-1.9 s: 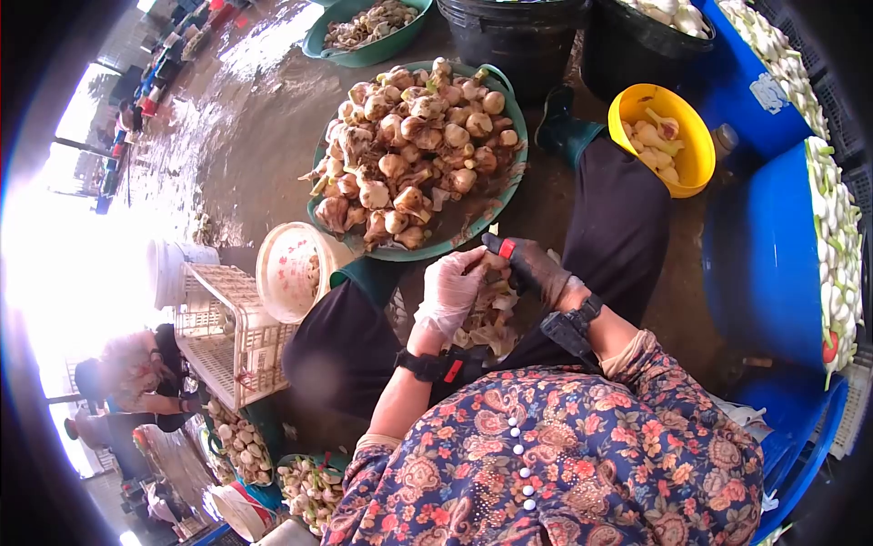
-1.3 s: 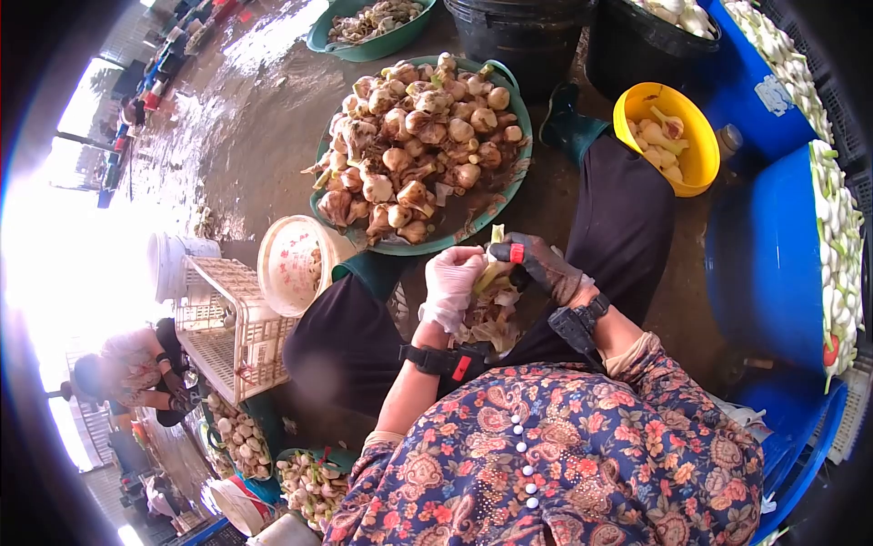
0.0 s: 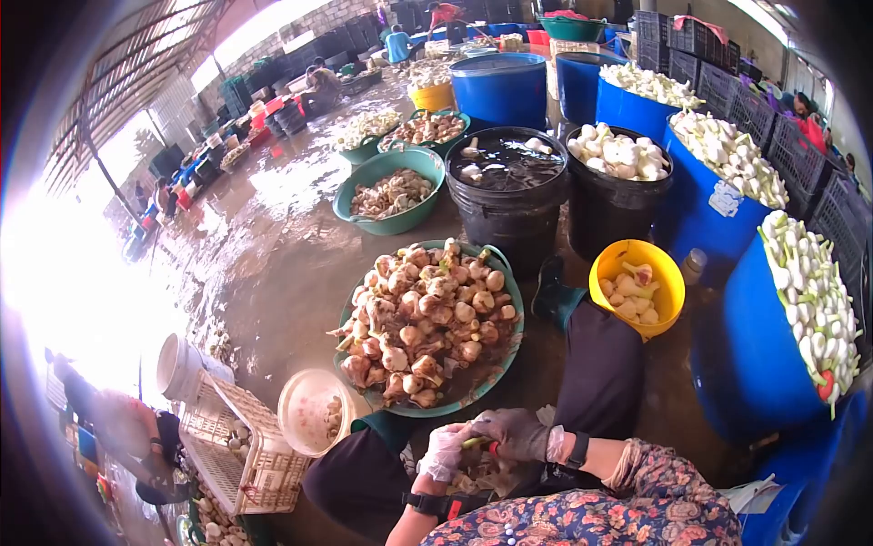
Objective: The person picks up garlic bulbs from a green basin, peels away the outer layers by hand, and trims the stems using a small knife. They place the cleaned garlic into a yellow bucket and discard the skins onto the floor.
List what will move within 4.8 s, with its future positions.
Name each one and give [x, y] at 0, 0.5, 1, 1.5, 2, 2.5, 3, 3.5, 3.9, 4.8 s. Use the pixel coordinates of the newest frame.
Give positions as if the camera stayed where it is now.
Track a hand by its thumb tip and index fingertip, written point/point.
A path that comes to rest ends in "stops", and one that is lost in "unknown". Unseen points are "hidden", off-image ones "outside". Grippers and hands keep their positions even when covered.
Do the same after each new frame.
small knife: hidden hidden [509, 396] [494, 410] [552, 323] [484, 382] [482, 394] [480, 407] [479, 418] hidden
garlic bulb with green stem: [475, 442] [495, 414] [494, 386] [491, 395] [605, 291] hidden hidden hidden hidden hidden
large garlic bulb: [426, 367] [426, 367] [426, 367] [426, 367] [421, 361] [472, 393] [476, 388] [483, 413] [465, 414] [484, 402]
left hand: [473, 425]/[478, 429] [458, 411]/[468, 414] [495, 402]/[478, 381] [462, 415]/[461, 408] [431, 378]/[425, 355] [486, 400]/[471, 384] [481, 408]/[485, 396] [462, 404]/[469, 403] [452, 406]/[457, 401] [484, 410]/[471, 400]
right hand: [491, 448]/[471, 432] [508, 396]/[510, 410] [514, 371]/[502, 383] [509, 384]/[498, 400] [588, 321]/[563, 335] [485, 384]/[488, 389] [503, 381]/[488, 402] [490, 428]/[478, 399] [481, 423]/[481, 413] [500, 390]/[498, 403]

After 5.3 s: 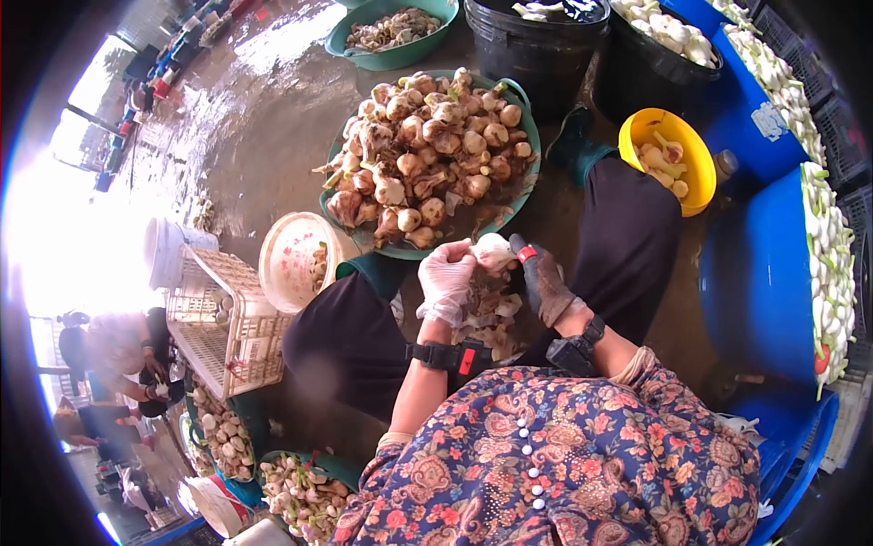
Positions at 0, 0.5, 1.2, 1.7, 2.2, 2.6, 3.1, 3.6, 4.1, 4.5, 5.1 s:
small knife: hidden [523, 232] [516, 238] [511, 242] hidden hidden hidden [598, 165] [497, 227] [503, 247] [488, 268]
large garlic bulb: [492, 251] [502, 247] [504, 272] [496, 246] [515, 255] [521, 241] [532, 247] [665, 158] hidden hidden hidden
garlic bulb with green stem: [408, 218] [408, 218] [408, 218] [408, 218] [408, 218] [408, 218] [408, 218] [409, 218] [473, 247] [482, 267] [493, 269]
left hand: [470, 255]/[466, 244] [516, 262]/[501, 228] [487, 254]/[523, 259] [491, 248]/[503, 239] [498, 278]/[496, 268] [491, 304]/[475, 259] [542, 304]/[542, 297] [433, 225]/[404, 218] [485, 249]/[475, 235] [493, 280]/[487, 246] [499, 279]/[496, 272]
right hand: [515, 239]/[508, 254] [526, 227]/[524, 251] [520, 244]/[516, 242] [512, 239]/[502, 238] [531, 229]/[517, 240] [544, 214]/[531, 231] [529, 244]/[528, 252] [640, 176]/[607, 164] [501, 230]/[506, 248] [505, 247]/[503, 260] [492, 271]/[495, 255]

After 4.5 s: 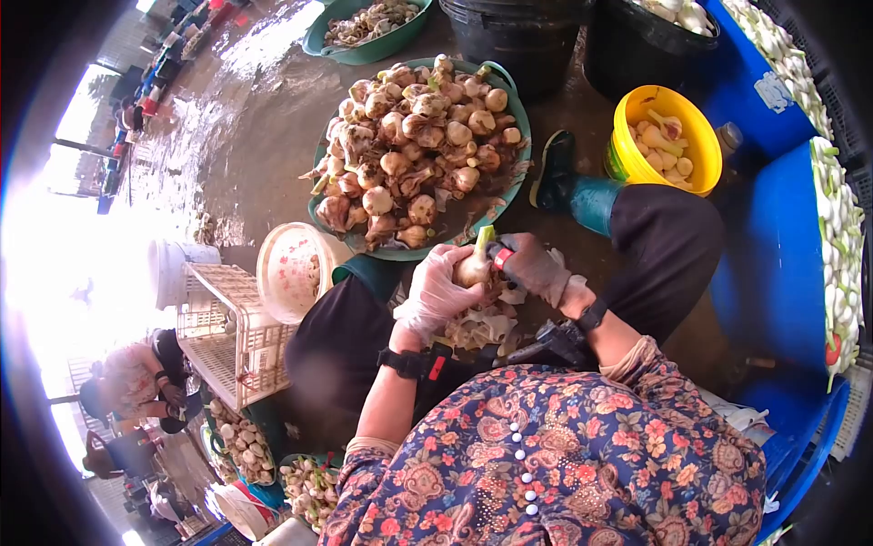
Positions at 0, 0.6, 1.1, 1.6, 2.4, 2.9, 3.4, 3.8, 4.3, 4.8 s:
small knife: [491, 248] [478, 269] [485, 246] [496, 257] [478, 264] [473, 279] [529, 253] [501, 245] [531, 253] [545, 227]
garlic bulb with green stem: [473, 268] [485, 269] [475, 262] [479, 277] [481, 273] [467, 270] [509, 240] [502, 258] [514, 242] [503, 246]
left hand: [481, 285]/[473, 250] [489, 283]/[486, 275] [497, 276]/[483, 251] [491, 295]/[487, 267] [470, 271]/[472, 268] [449, 264]/[457, 259] [459, 298]/[459, 286] [488, 272]/[491, 258] [470, 339]/[475, 335] [423, 228]/[415, 239]
right hand: [492, 249]/[492, 262] [482, 273]/[485, 255] [487, 255]/[480, 252] [498, 250]/[493, 265] [491, 278]/[477, 259] [479, 281]/[469, 262] [532, 220]/[535, 235] [502, 238]/[505, 247] [531, 218]/[535, 237] [521, 231]/[521, 240]

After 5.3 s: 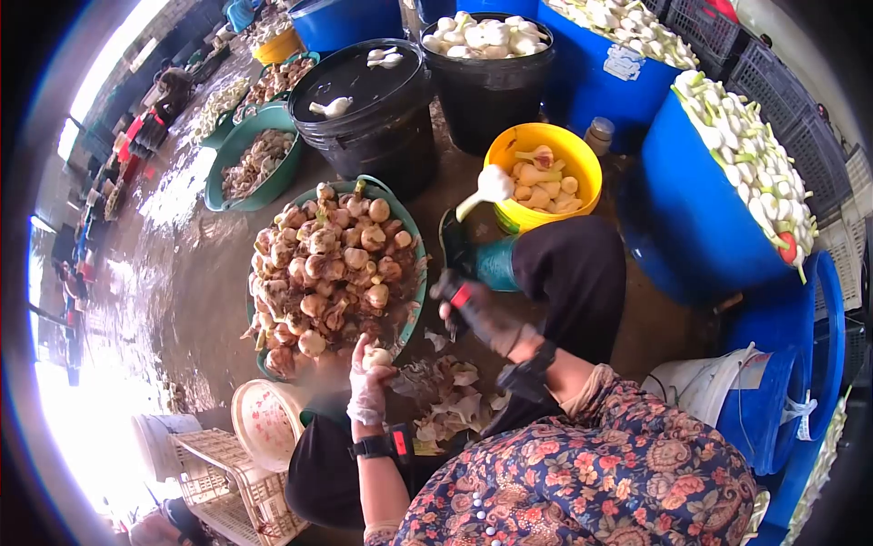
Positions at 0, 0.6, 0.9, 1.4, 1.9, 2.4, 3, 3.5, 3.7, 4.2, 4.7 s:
small knife: [449, 289] [409, 367] [412, 359] [414, 361] hidden hidden hidden [402, 335] [401, 342] [410, 340] [430, 340]
round garlic bulb: [377, 359] [407, 384] [403, 378] [411, 382] [409, 380] [405, 371] [429, 307] hidden hidden hidden hidden
slender garlic bulb: hidden [353, 363] [353, 363] [353, 363] [353, 363] [353, 363] [359, 357] [385, 343] [405, 358] [406, 349] [415, 369]
left hand: [386, 369]/[369, 336] [433, 393]/[411, 366] [431, 384]/[406, 358] [416, 380]/[413, 374] [381, 377]/[393, 368] [375, 402]/[380, 388] [373, 384]/[368, 367] [396, 349]/[384, 339] [422, 368]/[397, 351] [421, 367]/[402, 345] [390, 363]/[398, 359]
right hand: [445, 288]/[435, 300] [411, 368]/[414, 367] [411, 353]/[409, 370] [418, 370]/[416, 362] [411, 391]/[395, 371] [420, 354]/[415, 354] [453, 290]/[424, 302] [402, 338]/[418, 347] [405, 344]/[420, 350] [407, 352]/[412, 363] [408, 362]/[400, 361]

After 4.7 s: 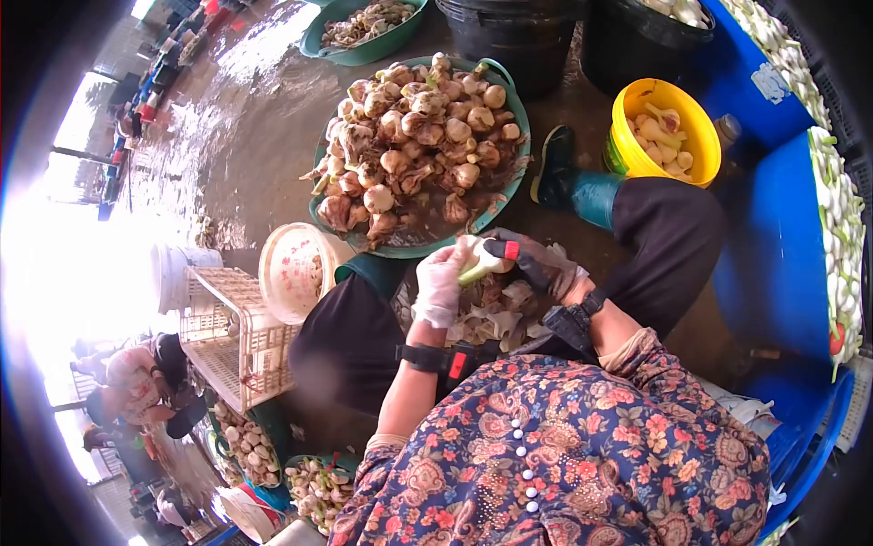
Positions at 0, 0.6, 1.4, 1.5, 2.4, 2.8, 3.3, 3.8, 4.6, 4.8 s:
small knife: [515, 234] [525, 244] [538, 200] [500, 208] [494, 233] [486, 238] [500, 275] [485, 251] hidden hidden
slender garlic bulb: [486, 259] [506, 228] [671, 122] hidden hidden hidden hidden hidden hidden hidden
brownish garlic bulb: [454, 209] [454, 209] [462, 207] [472, 213] [471, 245] [488, 247] [487, 245] [488, 263] [480, 274] [490, 244]
left hand: [466, 242]/[473, 242] [437, 293]/[453, 290] [479, 213]/[458, 203] [488, 223]/[471, 207] [490, 261]/[471, 233] [474, 252]/[472, 243] [452, 260]/[446, 244] [475, 261]/[476, 253] [424, 241]/[427, 241] [452, 249]/[441, 246]
right hand: [493, 245]/[479, 243] [528, 216]/[518, 224] [538, 188]/[522, 207] [503, 209]/[508, 220] [498, 243]/[491, 233] [497, 236]/[481, 240] [509, 228]/[482, 235] [482, 258]/[472, 264] [492, 262]/[471, 274] [509, 247]/[483, 238]

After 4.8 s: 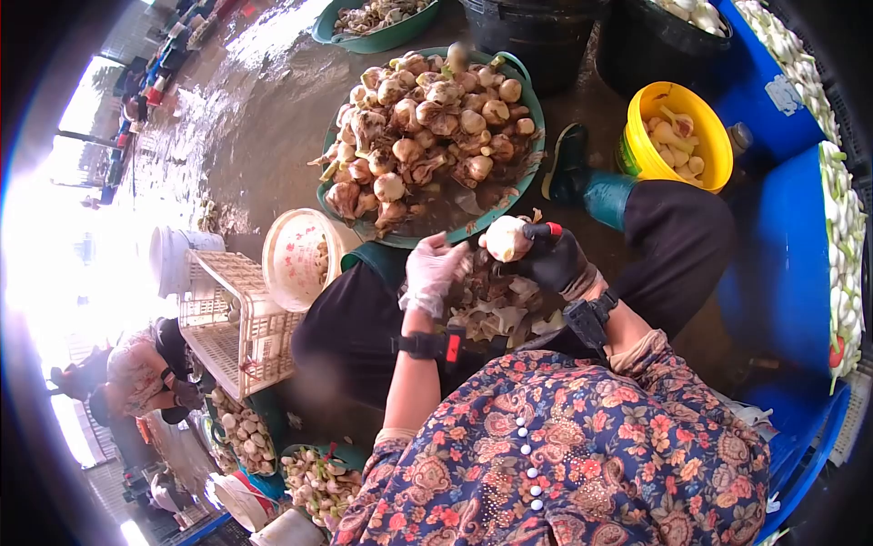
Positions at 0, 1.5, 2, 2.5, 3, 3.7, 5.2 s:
small knife: hidden hidden hidden hidden [511, 225] hidden [497, 212]
brownish garlic bulb: [506, 238] [482, 249] [481, 238] [497, 240] [461, 227] [589, 156] hidden
pale garlic bulb: [389, 187] [389, 187] [389, 187] [389, 187] [389, 187] [386, 183] [490, 253]
left hand: [464, 241]/[452, 237] [479, 258]/[470, 234] [480, 248]/[467, 236] [456, 251]/[450, 240] [442, 231]/[461, 220] [403, 180]/[381, 185] [500, 266]/[489, 230]
right hand: [526, 241]/[499, 231] [494, 277]/[482, 246] [507, 233]/[482, 234] [530, 230]/[493, 242] [500, 253]/[488, 241] [614, 169]/[563, 164] [511, 242]/[498, 244]

